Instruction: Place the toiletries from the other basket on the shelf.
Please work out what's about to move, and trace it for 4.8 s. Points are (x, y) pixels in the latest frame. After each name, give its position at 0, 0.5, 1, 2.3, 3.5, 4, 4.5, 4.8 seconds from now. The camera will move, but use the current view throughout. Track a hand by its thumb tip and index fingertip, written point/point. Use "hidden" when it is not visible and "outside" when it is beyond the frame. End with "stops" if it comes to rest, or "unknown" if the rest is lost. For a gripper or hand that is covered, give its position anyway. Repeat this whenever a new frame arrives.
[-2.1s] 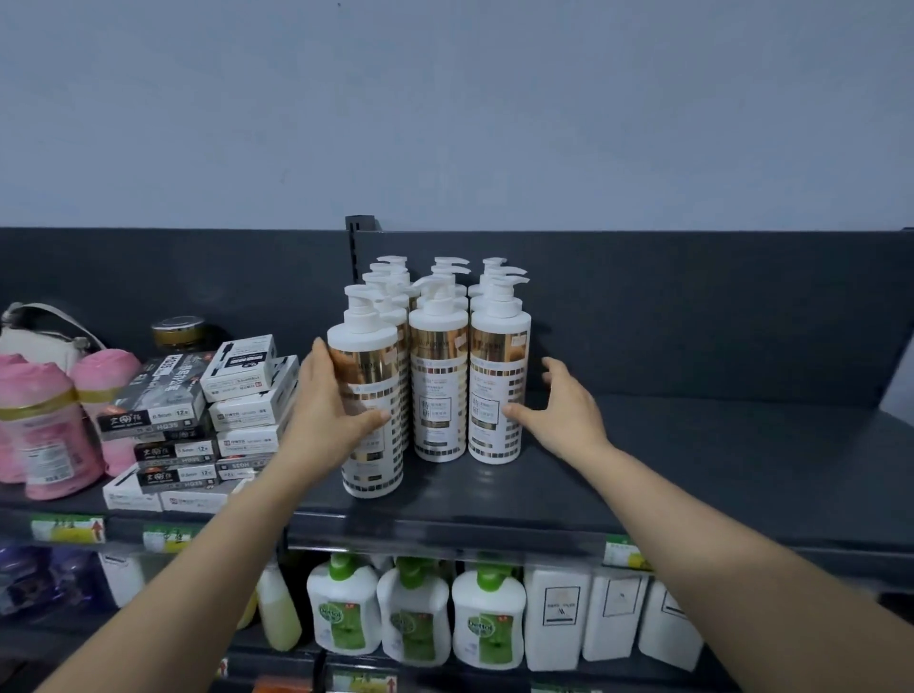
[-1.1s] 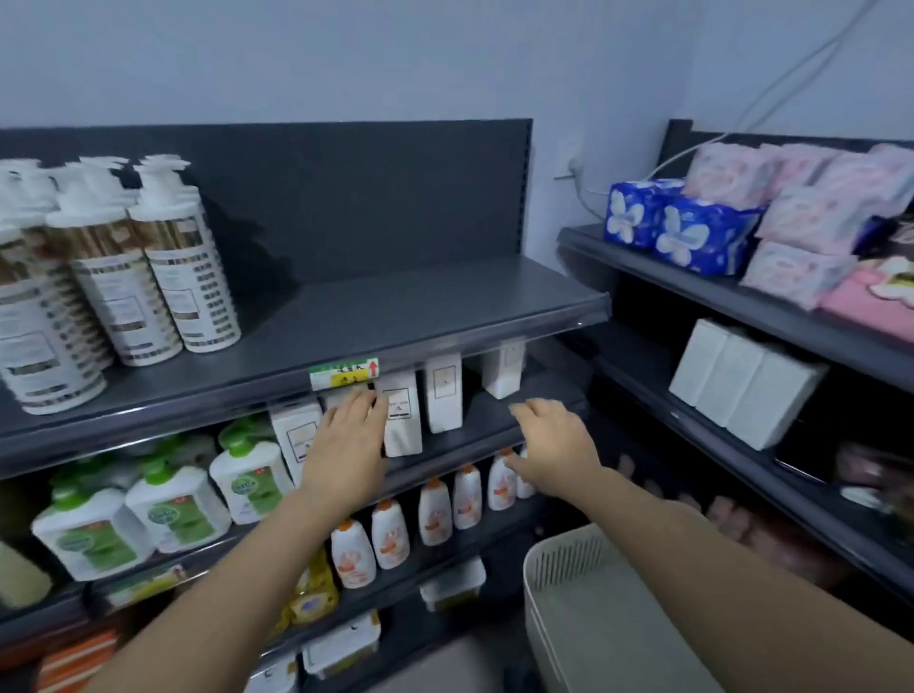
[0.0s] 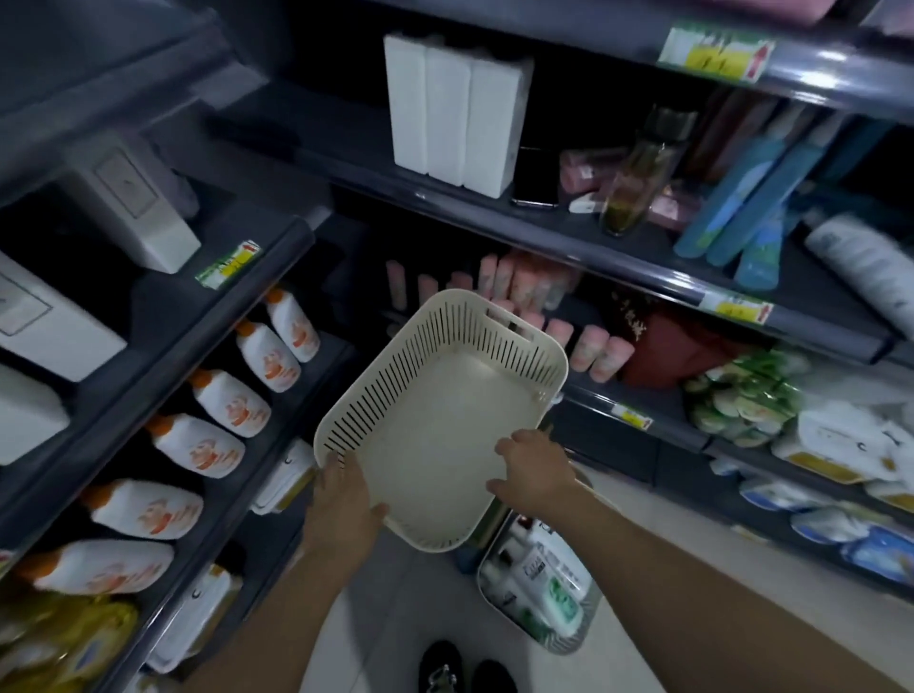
empty cream plastic basket: (440, 417) (444, 424) (411, 461) (690, 602) (672, 659) (681, 658) (695, 678) (695, 678)
cream basket of toiletries: (540, 579) (540, 579) (540, 579) (540, 579) (540, 579) (540, 579) (560, 557) (552, 561)
left hand: (384, 500)/(345, 448) (362, 501)/(347, 471) (297, 496)/(305, 484) (631, 545)/(629, 521) (648, 607)/(645, 577) (636, 605)/(626, 575) (534, 609)/(510, 608) (507, 614)/(500, 619)
right hand: (485, 479)/(497, 448) (496, 435)/(509, 427) (511, 405)/(519, 366) (880, 618)/(873, 605) outside (711, 642)/(728, 641) (611, 537)/(616, 532) (585, 500)/(591, 484)

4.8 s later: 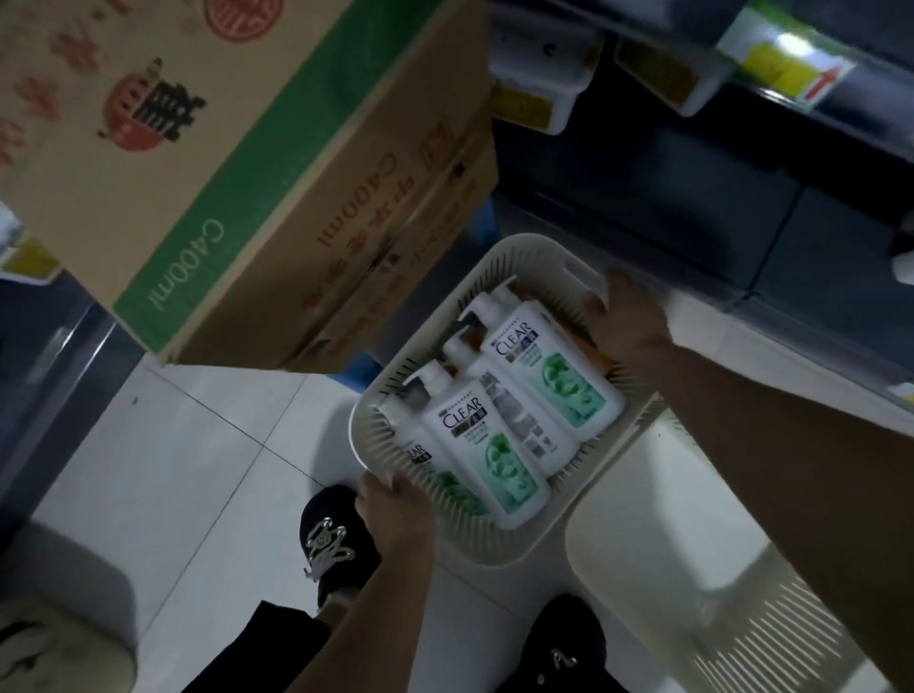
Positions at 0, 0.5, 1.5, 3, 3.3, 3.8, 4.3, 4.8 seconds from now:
cream basket of toiletries: (503, 400) (501, 407) outside hidden hidden hidden hidden hidden
white and green Clear shampoo pump bottle: (486, 450) (486, 450) (486, 450) (486, 450) (486, 450) (486, 450) (253, 273) (70, 151)
white and green Clear shampoo pump bottle: (550, 367) (550, 367) (550, 367) (550, 367) (550, 367) (550, 367) (423, 175) (275, 75)
left hand: (395, 477)/(387, 480) (385, 476)/(392, 483) outside unknown
right hand: (587, 295)/(610, 270) (583, 277)/(586, 287) (835, 282)/(772, 371) unknown

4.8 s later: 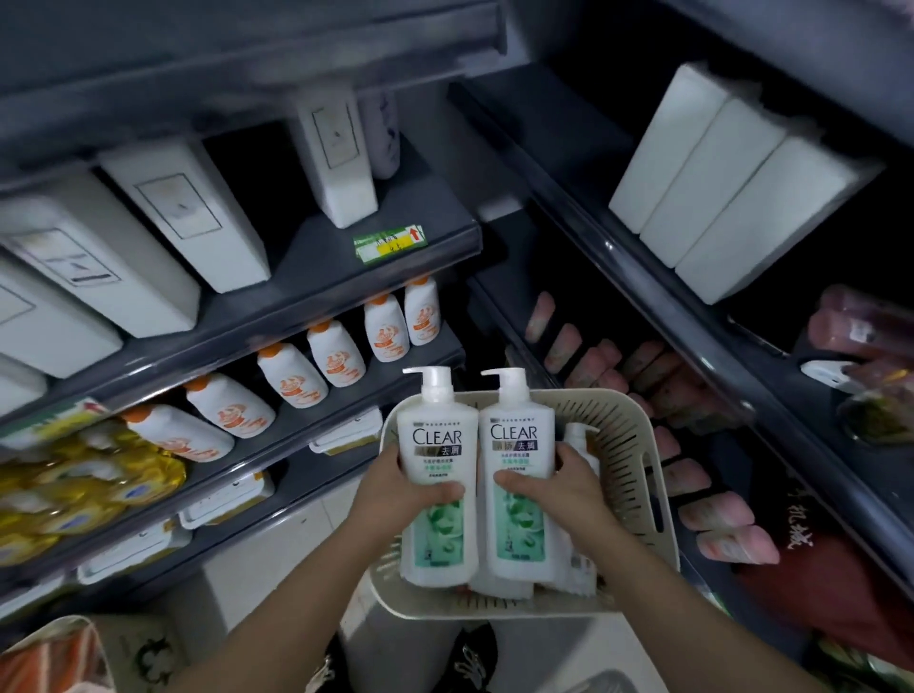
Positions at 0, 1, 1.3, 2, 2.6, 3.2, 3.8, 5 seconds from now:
white and green Clear shampoo pump bottle: (437, 489) outside outside outside outside outside stops
white and green Clear shampoo pump bottle: (518, 486) outside outside outside outside outside stops
left hand: (463, 496)/(439, 460) outside unknown
right hand: (496, 480)/(523, 454) outside outside outside outside outside (48, 55)/outside (545, 504)/(575, 482)

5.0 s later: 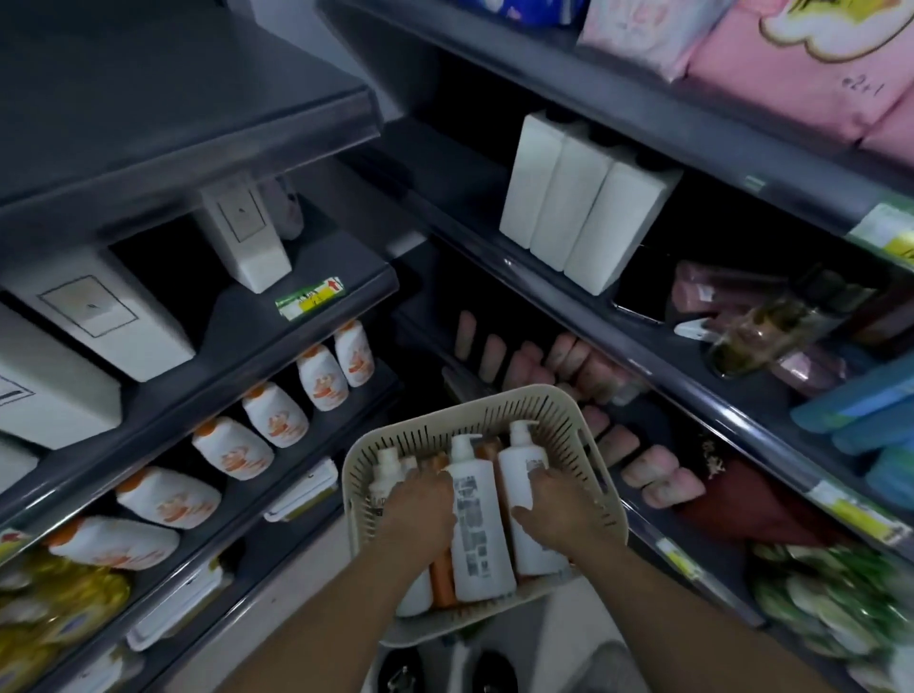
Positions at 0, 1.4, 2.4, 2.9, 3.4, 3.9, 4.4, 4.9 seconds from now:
white and green Clear shampoo pump bottle: (477, 526) (482, 514) (364, 507) outside outside outside outside outside
white and green Clear shampoo pump bottle: (530, 503) (522, 493) (446, 466) (52, 470) hidden hidden outside outside
left hand: (449, 507)/(448, 476) (501, 529)/(457, 472) (373, 486)/(367, 459) outside unknown
right hand: (511, 502)/(531, 477) (503, 496)/(497, 467) (421, 443)/(416, 419) (69, 397)/(117, 338) unknown

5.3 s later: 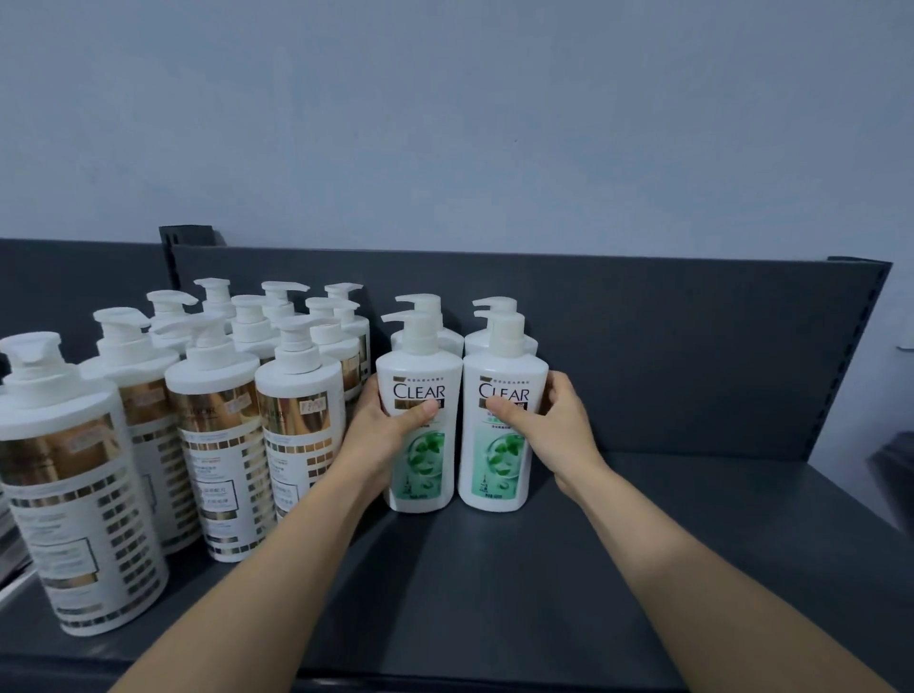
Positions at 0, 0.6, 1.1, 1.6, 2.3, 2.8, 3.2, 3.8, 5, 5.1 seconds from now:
white and green Clear shampoo pump bottle: (418, 426) (419, 421) (409, 382) stops
left hand: (438, 406)/(413, 373) (446, 432)/(408, 386) (438, 450)/(370, 373) (511, 582)/(495, 483) outside outside outside outside outside outside
right hand: (486, 403)/(519, 382) (488, 419)/(519, 393) (501, 446)/(540, 394) (625, 624)/(661, 538) outside outside outside outside outside outside

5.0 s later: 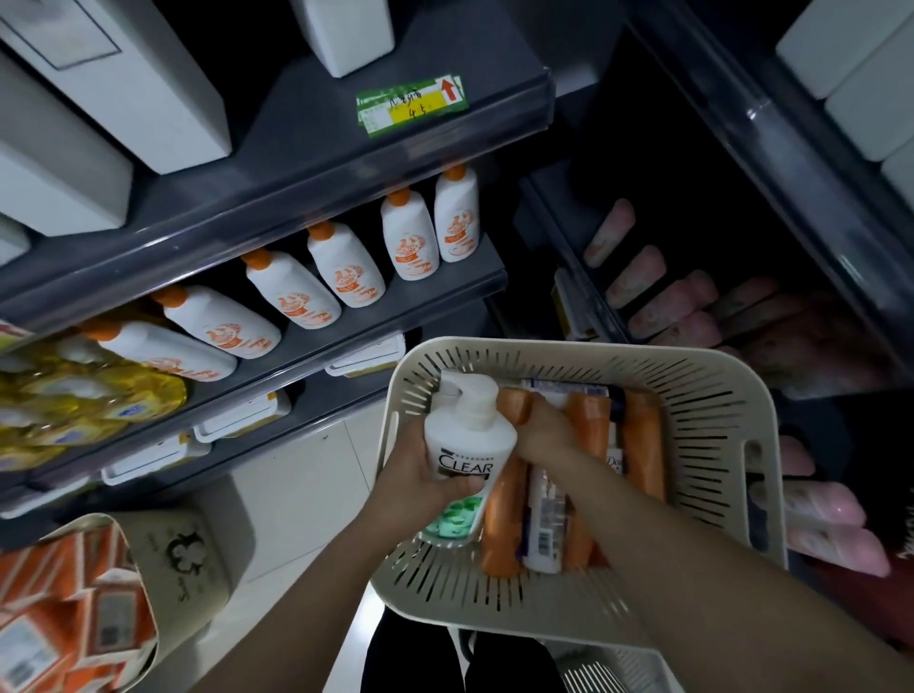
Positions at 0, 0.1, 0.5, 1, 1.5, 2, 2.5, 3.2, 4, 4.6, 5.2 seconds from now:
white and green Clear shampoo pump bottle: (463, 469) (462, 468) (416, 456) (0, 366) hidden hidden hidden hidden hidden hidden hidden
orange Rejoice shampoo bottle: (508, 489) (513, 485) (522, 473) (291, 391) hidden hidden hidden hidden hidden hidden hidden
left hand: (484, 490)/(450, 425) (483, 491)/(451, 423) (440, 465)/(402, 393) outside unknown
right hand: (494, 415)/(504, 407) (491, 422)/(503, 401) (512, 429)/(514, 394) (257, 177)/(294, 130) unknown

